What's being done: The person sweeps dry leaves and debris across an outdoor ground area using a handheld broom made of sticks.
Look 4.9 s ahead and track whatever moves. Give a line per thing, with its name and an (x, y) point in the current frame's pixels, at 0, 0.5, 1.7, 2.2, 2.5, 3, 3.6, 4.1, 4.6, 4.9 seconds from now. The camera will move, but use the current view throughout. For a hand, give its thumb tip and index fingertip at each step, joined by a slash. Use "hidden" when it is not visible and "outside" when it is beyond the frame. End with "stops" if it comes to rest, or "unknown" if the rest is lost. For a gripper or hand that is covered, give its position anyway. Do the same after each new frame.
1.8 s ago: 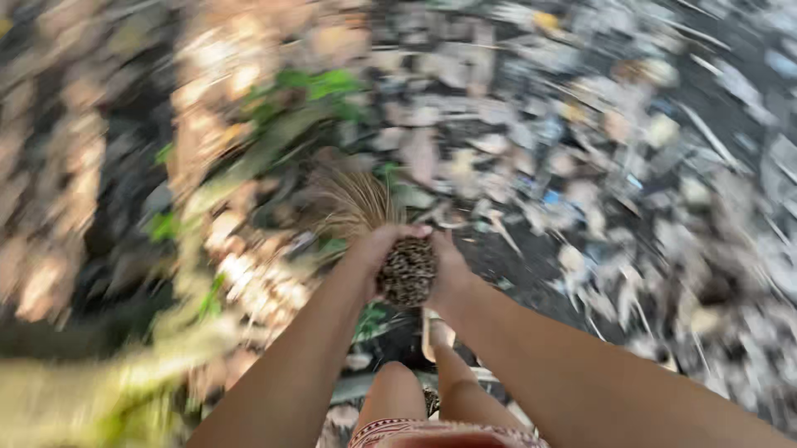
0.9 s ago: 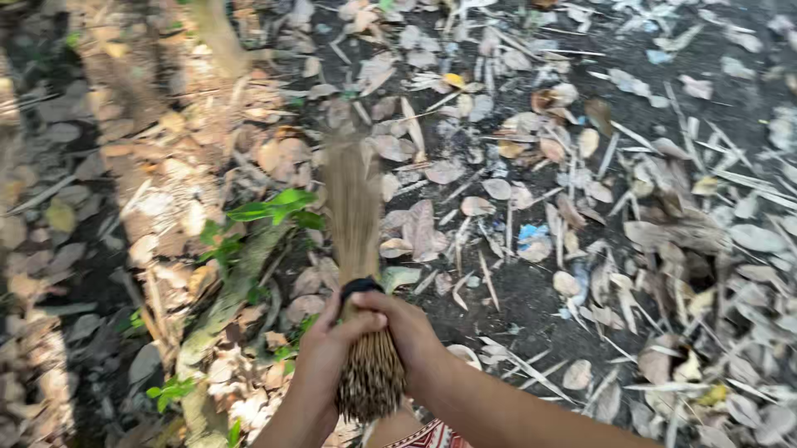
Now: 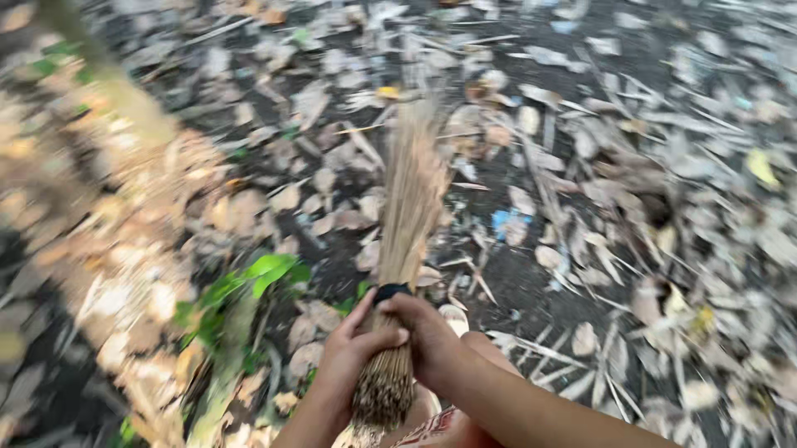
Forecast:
stick broom with black band: (398, 268) (395, 244) (312, 166) (140, 180) (301, 149) (141, 116) (283, 1) outside outside outside
left hand: (400, 329)/(379, 292) (420, 271)/(415, 262) (297, 193)/(304, 191) (162, 185)/(168, 192) (283, 159)/(299, 161) (141, 132)/(155, 137) (257, 20)/(262, 29) outside outside outside
right hand: (393, 306)/(379, 307) (407, 258)/(398, 265) (304, 187)/(313, 188) (164, 195)/(171, 208) (299, 164)/(345, 171) (137, 138)/(132, 145) (264, 32)/(260, 39) (341, 23)/(332, 23) outside outside

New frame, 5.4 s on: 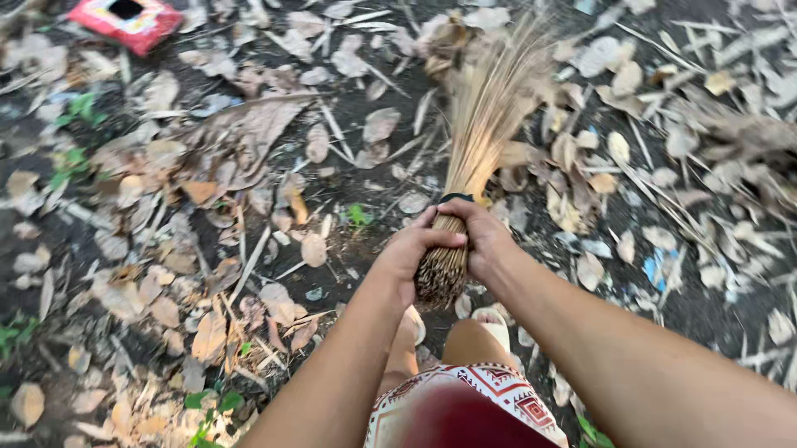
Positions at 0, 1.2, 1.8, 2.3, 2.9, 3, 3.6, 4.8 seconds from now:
stick broom with black band: (466, 180) outside outside outside (341, 96) (327, 89) outside (428, 36)
left hand: (456, 238)/(445, 205) (399, 23)/(395, 29) outside outside/(472, 40) (314, 85)/(295, 85) (298, 78)/(282, 78) outside outside/(422, 16)
right hand: (439, 207)/(437, 212) (400, 35)/(399, 41) outside (469, 20)/(481, 46) (319, 105)/(310, 99) (303, 88)/(301, 82) outside (430, 59)/(419, 48)

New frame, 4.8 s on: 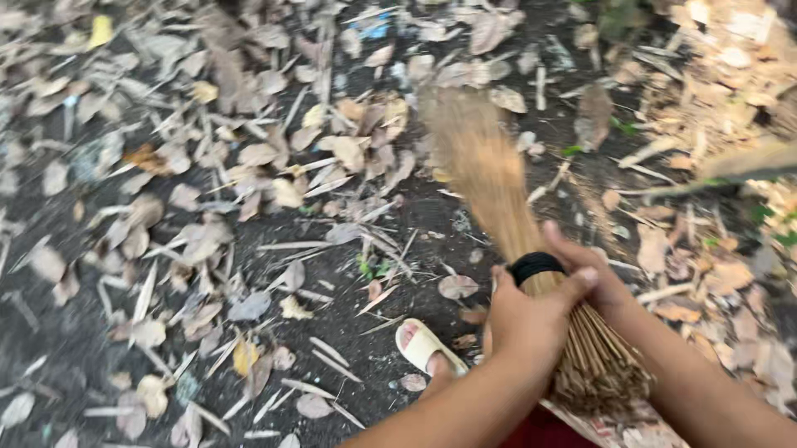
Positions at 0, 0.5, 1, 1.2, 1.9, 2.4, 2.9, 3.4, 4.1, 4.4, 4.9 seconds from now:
stick broom with black band: (523, 246) (408, 212) (558, 147) (439, 147) (523, 58) outside outside outside outside outside outside
left hand: (565, 273)/(497, 271) (466, 203)/(424, 247) (597, 123)/(580, 142) (480, 116)/(462, 144) (559, 51)/(541, 76) outside/(442, 10) outside outside outside outside outside
right hand: (542, 228)/(513, 257) (461, 179)/(448, 200) (560, 156)/(546, 173) (439, 149)/(441, 170) (535, 53)/(518, 82) outside/(466, 11) outside/(515, 11) outside outside outside outside

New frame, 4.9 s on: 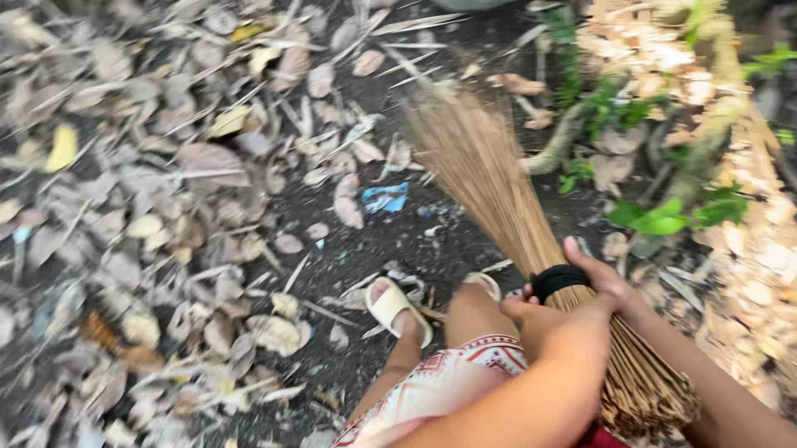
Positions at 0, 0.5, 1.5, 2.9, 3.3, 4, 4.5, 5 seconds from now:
stick broom with black band: (538, 255) (342, 208) (275, 118) outside outside outside outside (16, 11)
left hand: (608, 282)/(518, 285) (382, 202)/(375, 225) (322, 94)/(318, 140) outside outside outside outside outside
right hand: (567, 239)/(531, 278) (349, 198)/(354, 238) (285, 120)/(304, 160) outside outside outside outside (34, 22)/(67, 45)

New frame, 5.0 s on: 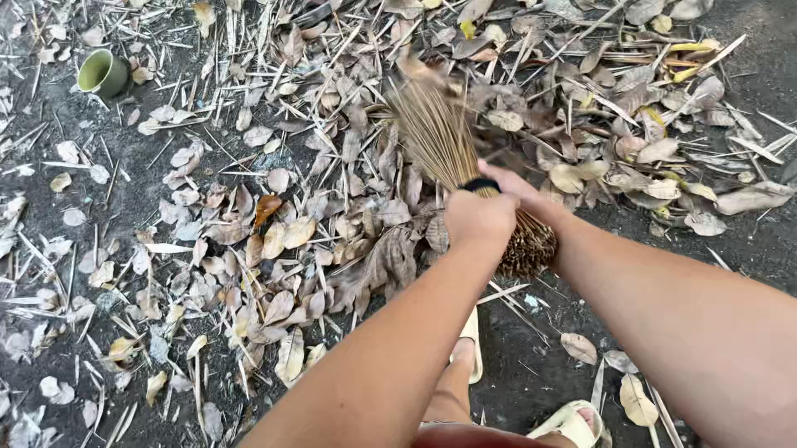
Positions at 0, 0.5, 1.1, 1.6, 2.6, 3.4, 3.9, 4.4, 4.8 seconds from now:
stick broom with black band: (466, 174) (707, 317) (534, 250) (568, 172) (626, 194) outside (710, 255) outside outside
left hand: (516, 199)/(489, 204) (761, 399)/(683, 352) (554, 262)/(517, 261) (638, 232)/(535, 201) (709, 231)/(637, 239) outside outside/(766, 311) outside outside
right hand: (475, 158)/(467, 178) (724, 317)/(676, 317) (528, 235)/(515, 249) (582, 174)/(559, 190) (601, 195)/(592, 209) outside (664, 265)/(659, 269) outside outside

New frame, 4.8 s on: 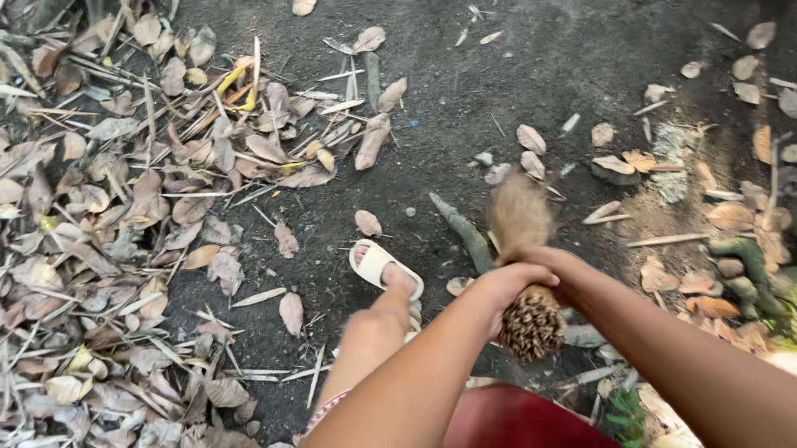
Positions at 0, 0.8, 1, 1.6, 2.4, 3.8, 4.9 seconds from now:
stick broom with black band: (524, 259) (299, 125) (402, 82) (572, 128) (289, 98) outside outside
left hand: (556, 279)/(554, 291) (380, 123)/(347, 148) (464, 101)/(439, 129) (605, 139)/(600, 152) (353, 82)/(334, 117) outside outside
right hand: (496, 253)/(488, 264) (328, 150)/(343, 156) (406, 107)/(418, 122) (547, 145)/(545, 157) (305, 119)/(318, 134) outside outside

